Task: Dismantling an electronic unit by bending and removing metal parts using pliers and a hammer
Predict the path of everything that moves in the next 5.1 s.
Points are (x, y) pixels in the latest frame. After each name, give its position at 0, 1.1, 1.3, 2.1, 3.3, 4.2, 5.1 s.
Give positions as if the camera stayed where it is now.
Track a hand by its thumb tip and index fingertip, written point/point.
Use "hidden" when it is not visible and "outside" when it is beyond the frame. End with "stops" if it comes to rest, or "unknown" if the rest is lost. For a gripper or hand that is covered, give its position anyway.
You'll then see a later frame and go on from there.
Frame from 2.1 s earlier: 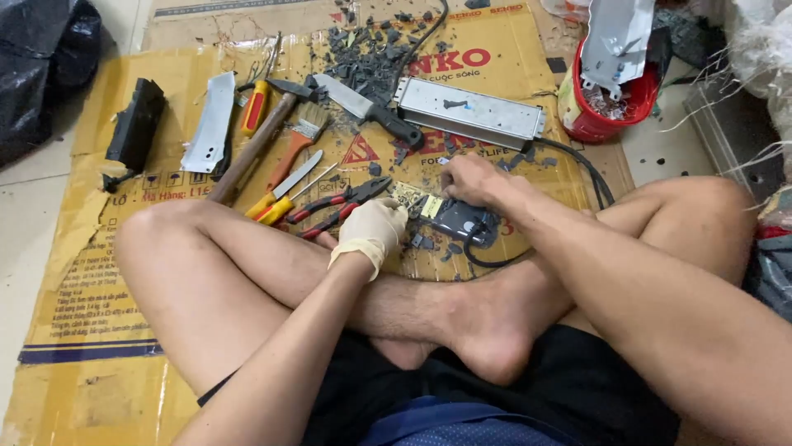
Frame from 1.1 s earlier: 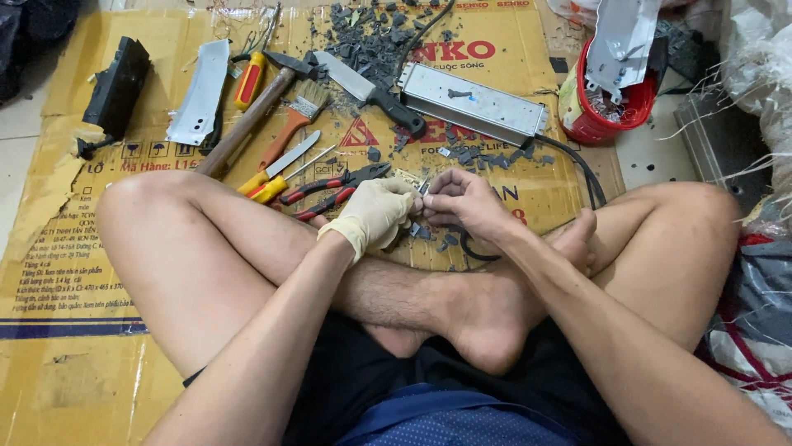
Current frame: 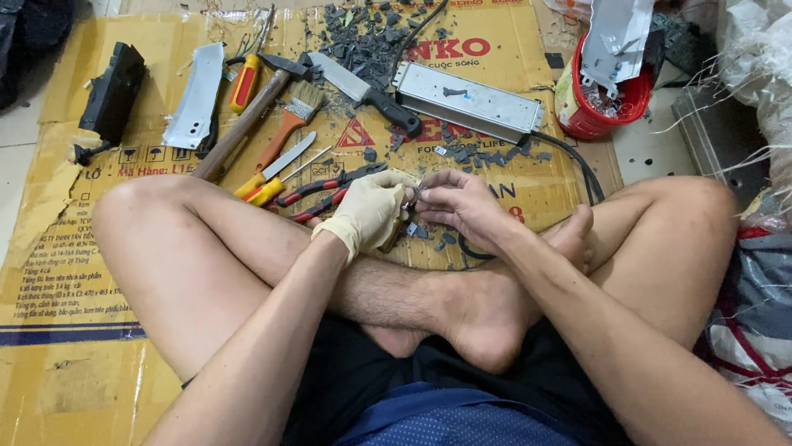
circuit board with black potting and cord: (421, 193) (420, 194) (420, 194) (419, 195) (419, 195) (419, 195) (436, 204)
small brown-handled screwdriver: (394, 232) hidden hidden (391, 237) (388, 235) (389, 233) (403, 215)
left hand: (404, 189)/(416, 188) (411, 204)/(410, 212) (409, 209)/(407, 217) (401, 203)/(403, 216) (402, 204)/(407, 217) (399, 187)/(406, 202) (408, 195)/(412, 208)
right hand: (423, 196)/(424, 183) (418, 210)/(421, 205) (417, 211)/(421, 212) (420, 191)/(415, 197) (416, 207)/(413, 206) (414, 195)/(416, 192) (447, 170)/(449, 163)

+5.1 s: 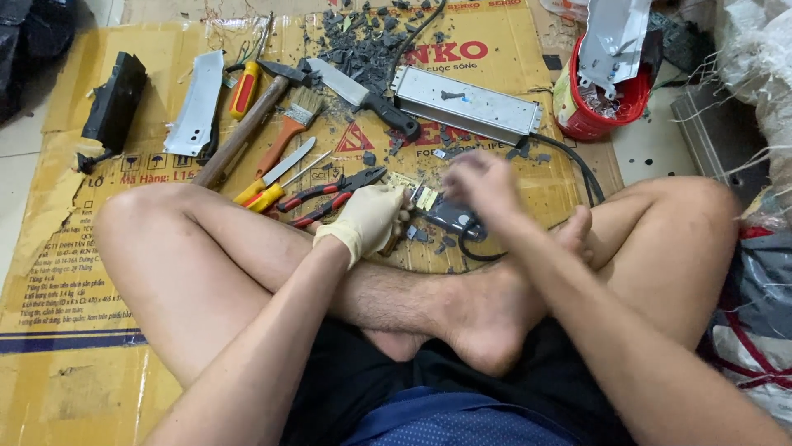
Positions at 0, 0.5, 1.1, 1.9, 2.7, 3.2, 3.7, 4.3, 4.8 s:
small brown-handled screwdriver: (402, 217) (405, 206) hidden hidden hidden hidden hidden hidden (417, 179)
left hand: (407, 197)/(411, 210) (402, 229)/(390, 220) (401, 198)/(399, 201) (420, 222)/(415, 229) (431, 211)/(417, 218) (435, 213)/(434, 216) (423, 207)/(413, 210) (440, 217)/(442, 220) (413, 186)/(397, 199)
right hand: (446, 171)/(448, 165) (566, 104)/(563, 103) (429, 222)/(445, 203) (428, 232)/(450, 211) (425, 237)/(449, 220) (430, 230)/(445, 218) (419, 240)/(447, 219) (435, 240)/(444, 220) (432, 232)/(458, 213)

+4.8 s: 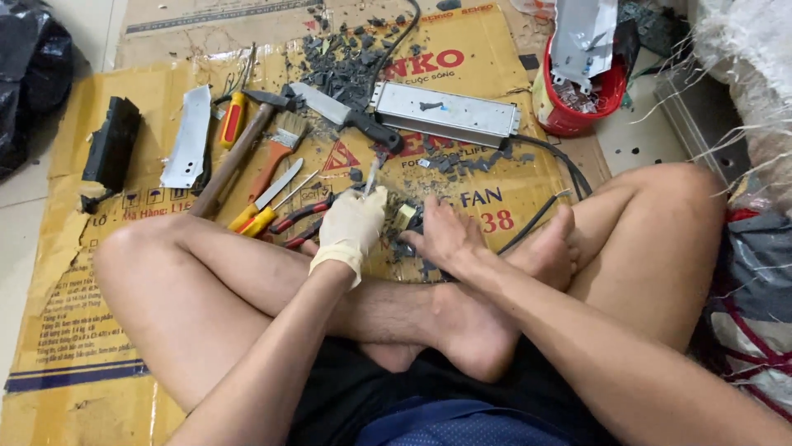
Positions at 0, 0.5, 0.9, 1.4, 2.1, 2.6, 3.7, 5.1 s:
circuit board with black potting and cord: (411, 218) (403, 217) (411, 208) (398, 212) (399, 213) (420, 198) (424, 199) (421, 185)
red and black pliers: (306, 218) (306, 218) (306, 218) (306, 218) (315, 206) (348, 197) (378, 223) (357, 180)
small brown-handled screwdriver: (369, 186) (363, 179) (398, 182) (290, 169) (287, 187) stops
left hand: (382, 192)/(370, 206) (378, 192)/(377, 198) (393, 181)/(395, 189) (298, 176)/(300, 179) (313, 216)/(303, 213) (344, 206)/(342, 198) (400, 232)/(389, 240) (383, 207)/(394, 197)
right hand: (407, 235)/(432, 214) (401, 235)/(422, 212) (412, 235)/(426, 215) (398, 225)/(394, 188) (401, 215)/(411, 186) (415, 212)/(433, 197) (420, 209)/(435, 201) (396, 205)/(398, 199)

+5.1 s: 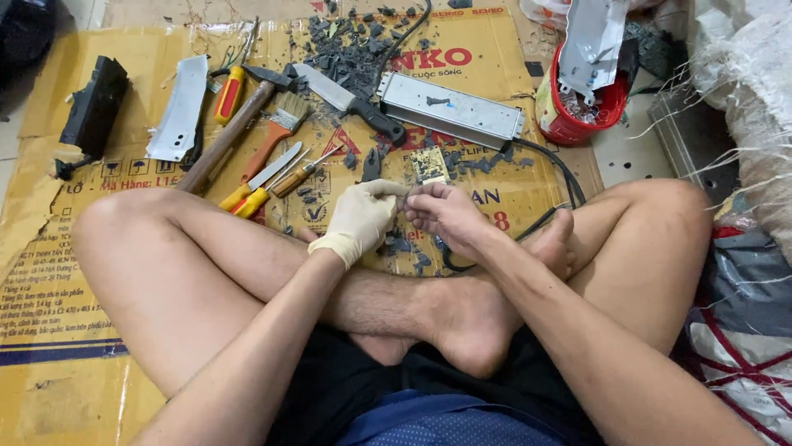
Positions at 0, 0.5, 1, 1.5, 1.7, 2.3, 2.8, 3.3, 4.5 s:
left hand: (396, 201)/(407, 191) (391, 202)/(400, 202) (386, 198)/(398, 194) (392, 205)/(401, 199) (394, 212)/(401, 207) (390, 206)/(395, 202) stops
right hand: (408, 199)/(410, 194) (406, 200)/(409, 195) (405, 198)/(407, 204) (403, 196)/(403, 208) (403, 201)/(405, 218) (406, 204)/(406, 219) (402, 206)/(403, 207) (403, 206)/(406, 218) (485, 140)/(479, 135)

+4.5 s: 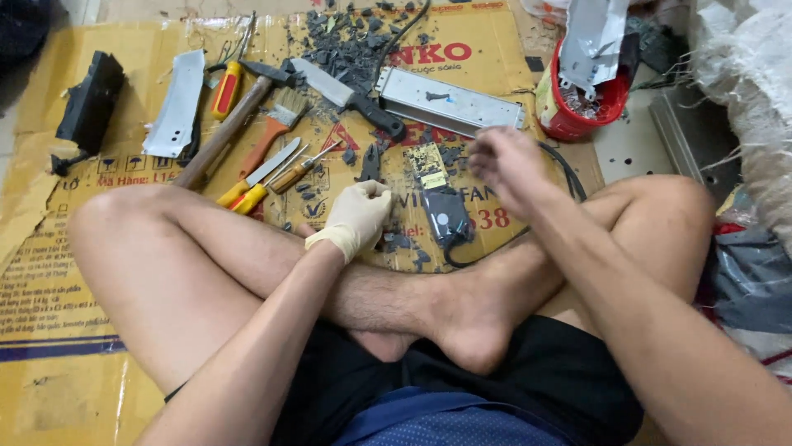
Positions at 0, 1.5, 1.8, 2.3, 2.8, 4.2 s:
circuit board with black potting and cord: (438, 193) (438, 193) (438, 193) (415, 180) (441, 151) (510, 151)
red and black pliers: (371, 171) (371, 171) (370, 182) (218, 125) (207, 183) (207, 183)
orange-handled paintbrush: (273, 128) (273, 128) (273, 128) (273, 128) (279, 128) (383, 194)
left hand: (387, 198)/(395, 201) (382, 227)/(370, 219) (381, 217)/(374, 228) (258, 135)/(254, 152) (282, 136)/(245, 120) (355, 188)/(360, 181)
right hand: (484, 136)/(479, 132) (467, 154)/(453, 160) (592, 67)/(612, 66) (432, 217)/(444, 164) (433, 187)/(437, 162) (457, 165)/(451, 178)

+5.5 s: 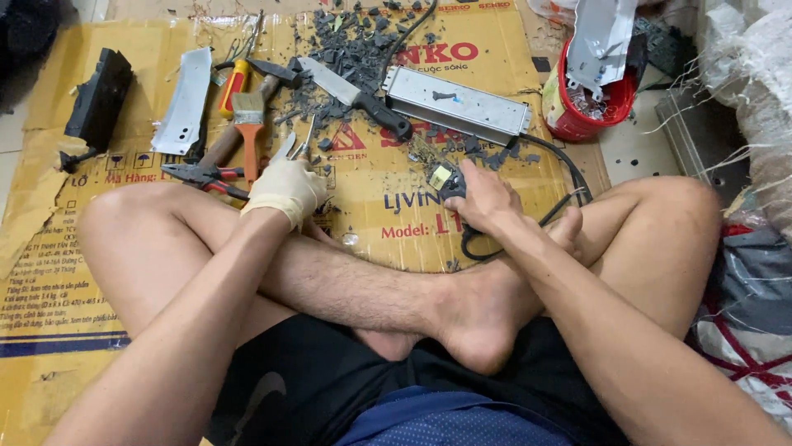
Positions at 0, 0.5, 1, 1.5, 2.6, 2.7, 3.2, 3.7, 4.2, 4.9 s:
circuit board with black potting and cord: (447, 181) (407, 207) (398, 202) (414, 164) (430, 176) (427, 178) (434, 178) (434, 184) (433, 185) (442, 185)
small brown-handled screwdriver: (304, 149) (304, 149) (304, 149) (304, 149) (304, 149) (304, 149) (325, 161) (354, 167) (439, 197) hidden
silver power supply unit: (454, 104) (454, 104) (448, 117) (436, 195) (442, 203) stops
left hand: (312, 166)/(311, 177) (394, 223)/(388, 203) (361, 195)/(370, 195) (381, 165)/(389, 157) (279, 165)/(268, 162) (296, 165)/(291, 165) (322, 180)/(304, 183) (348, 159)/(337, 154) (397, 177)/(402, 167) (436, 153)/(425, 149)
right hand: (451, 203)/(464, 178) (419, 224)/(417, 199) (471, 152)/(492, 119) (471, 208)/(470, 162) (450, 183)/(454, 158) (447, 183)/(450, 160) (440, 196)/(446, 162) (426, 191)/(431, 165) (425, 188)/(434, 169) (432, 178)/(428, 172)

